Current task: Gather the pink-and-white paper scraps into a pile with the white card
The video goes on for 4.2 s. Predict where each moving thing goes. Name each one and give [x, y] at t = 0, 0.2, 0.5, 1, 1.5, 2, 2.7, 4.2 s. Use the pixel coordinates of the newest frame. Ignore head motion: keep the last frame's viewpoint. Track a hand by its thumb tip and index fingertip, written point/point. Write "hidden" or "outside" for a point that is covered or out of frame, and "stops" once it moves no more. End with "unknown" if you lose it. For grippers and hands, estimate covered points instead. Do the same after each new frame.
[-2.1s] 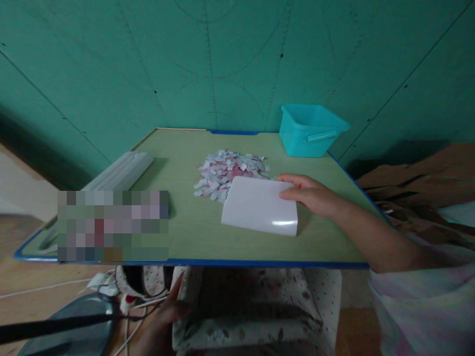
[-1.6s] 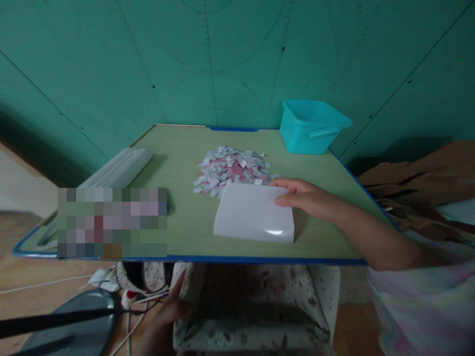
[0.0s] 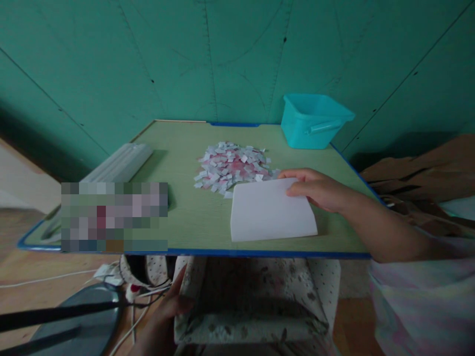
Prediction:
white glossy card: [272, 210] [273, 212] [274, 213] [275, 215] [274, 212] [304, 150] [296, 169] [297, 173]
left hand: [191, 302]/[196, 259] [192, 302]/[196, 262] [194, 302]/[199, 276] [195, 302]/[201, 276] [194, 302]/[199, 260] [198, 302]/[200, 257] [200, 300]/[203, 257] [198, 298]/[204, 257]
right hand: [284, 194]/[274, 187] [285, 196]/[277, 191] [286, 197]/[277, 192] [286, 197]/[276, 191] [286, 196]/[280, 191] [326, 139]/[327, 132] [310, 149]/[311, 154] [308, 149]/[311, 156]

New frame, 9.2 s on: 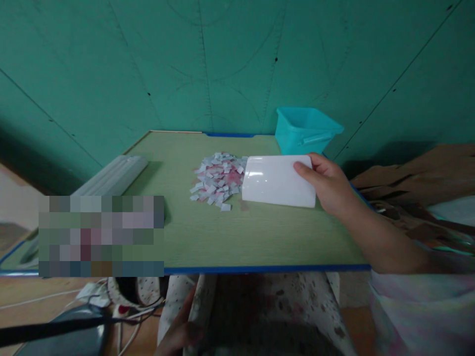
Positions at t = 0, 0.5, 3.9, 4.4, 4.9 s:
white glossy card: [278, 180] [278, 182] [250, 230] [251, 235] [253, 215]
small translucent pink scrap: [244, 207] [245, 214] [240, 268] [240, 264] [234, 259]
left hand: [199, 333]/[204, 283] [197, 336]/[192, 280] unknown
right hand: [295, 165]/[294, 170] [291, 168]/[288, 170] [268, 219]/[267, 213] [270, 225]/[269, 219] [271, 207]/[272, 204]

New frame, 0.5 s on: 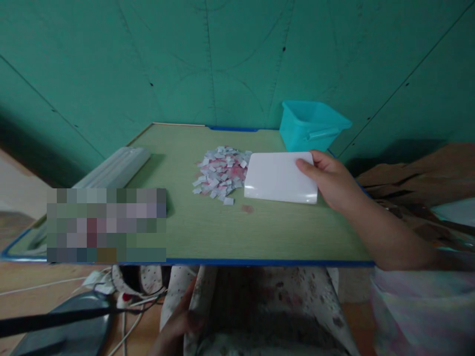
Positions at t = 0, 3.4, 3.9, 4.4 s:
white glossy card: [281, 177] [253, 225] [253, 229] [256, 210]
floral fabric bin: [267, 314] hidden hidden [264, 305]
small translucent pink scrap: [247, 209] [242, 261] [242, 257] [236, 252]
right hand: [296, 163]/[293, 165] [271, 213]/[269, 208] [273, 219]/[271, 214] [274, 202]/[276, 199]

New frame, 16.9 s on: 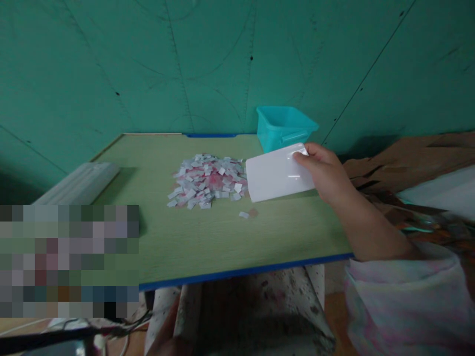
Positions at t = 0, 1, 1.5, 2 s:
white glossy card: [280, 173] [276, 168] [267, 169] [271, 176]
small white paper scrap: [243, 215] [246, 202] [251, 199] [243, 208]
right hand: [295, 155]/[294, 159] [295, 152]/[292, 156] [287, 157]/[282, 160] [290, 157]/[287, 160]

